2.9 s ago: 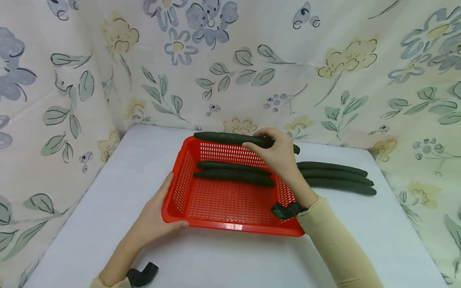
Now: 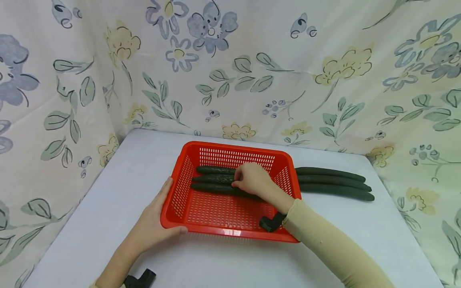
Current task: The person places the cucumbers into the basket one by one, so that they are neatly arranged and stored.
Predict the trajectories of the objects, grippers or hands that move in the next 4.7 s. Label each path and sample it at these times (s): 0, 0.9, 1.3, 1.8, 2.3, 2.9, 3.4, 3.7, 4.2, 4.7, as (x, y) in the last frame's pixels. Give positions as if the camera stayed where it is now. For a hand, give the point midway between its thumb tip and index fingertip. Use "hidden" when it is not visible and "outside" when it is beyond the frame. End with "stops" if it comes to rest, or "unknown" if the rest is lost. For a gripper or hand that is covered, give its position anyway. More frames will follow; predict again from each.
right hand: (233, 185) (254, 175) (279, 174) (302, 173) (307, 172) (329, 177) (332, 186) (329, 190) stops

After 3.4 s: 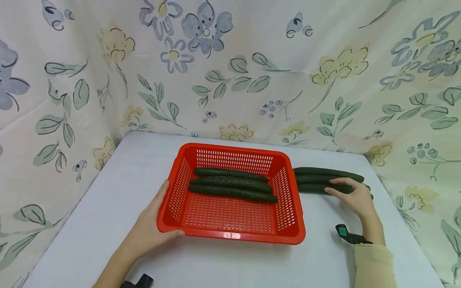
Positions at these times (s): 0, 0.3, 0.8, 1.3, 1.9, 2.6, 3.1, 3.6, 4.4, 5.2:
dark green cucumber: (331, 188) (333, 190) (335, 192) (337, 193) (337, 195) (338, 195) (335, 191) (336, 192) (344, 185) (341, 169)
right hand: (330, 186) (327, 190) (327, 192) (329, 193) (330, 193) (330, 193) (330, 192) (331, 192) (337, 182) (335, 167)

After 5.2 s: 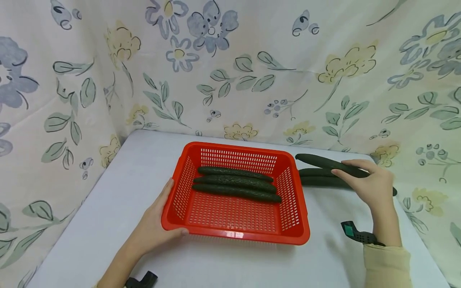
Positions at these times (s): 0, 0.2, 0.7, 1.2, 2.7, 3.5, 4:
dark green cucumber: (347, 169) (342, 162) (316, 148) (287, 146) (239, 170) (235, 191) (233, 199)
right hand: (340, 167) (335, 160) (308, 148) (280, 146) (229, 171) (225, 195) (226, 201)

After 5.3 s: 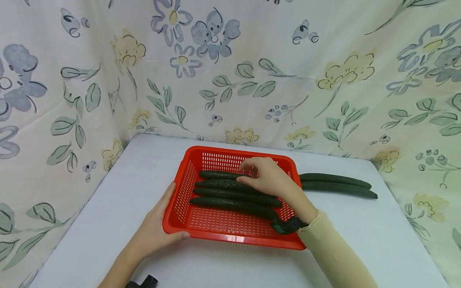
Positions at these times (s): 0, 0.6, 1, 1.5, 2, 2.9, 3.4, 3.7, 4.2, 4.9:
right hand: (238, 179) (277, 174) (303, 176) (326, 175) (343, 175) (340, 189) stops

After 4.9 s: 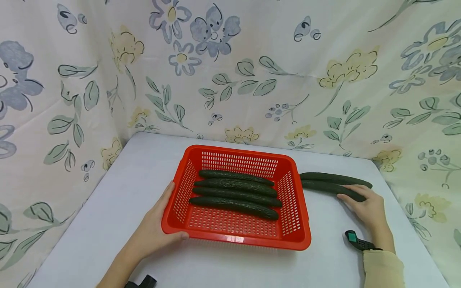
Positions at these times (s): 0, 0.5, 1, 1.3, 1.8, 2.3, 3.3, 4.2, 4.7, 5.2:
dark green cucumber: (334, 188) (335, 187) (338, 181) (340, 176) (336, 171) (340, 168) (305, 155) (273, 151) (254, 148) (241, 165)
right hand: (343, 192) (344, 191) (349, 186) (352, 181) (347, 177) (352, 173) (317, 159) (287, 153) (259, 150) (239, 165)

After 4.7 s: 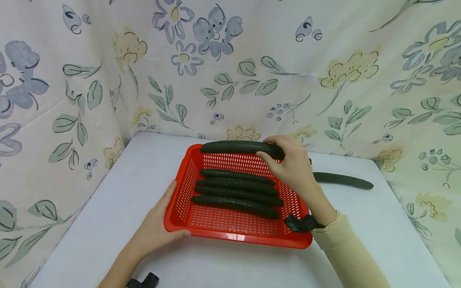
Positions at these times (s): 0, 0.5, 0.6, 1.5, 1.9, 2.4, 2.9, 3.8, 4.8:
dark green cucumber: (256, 147) (243, 164) (243, 168) (235, 200) (236, 211) (237, 216) stops
right hand: (261, 149) (241, 164) (239, 168) (235, 201) (237, 214) (240, 219) (241, 217) (257, 185) (307, 169)

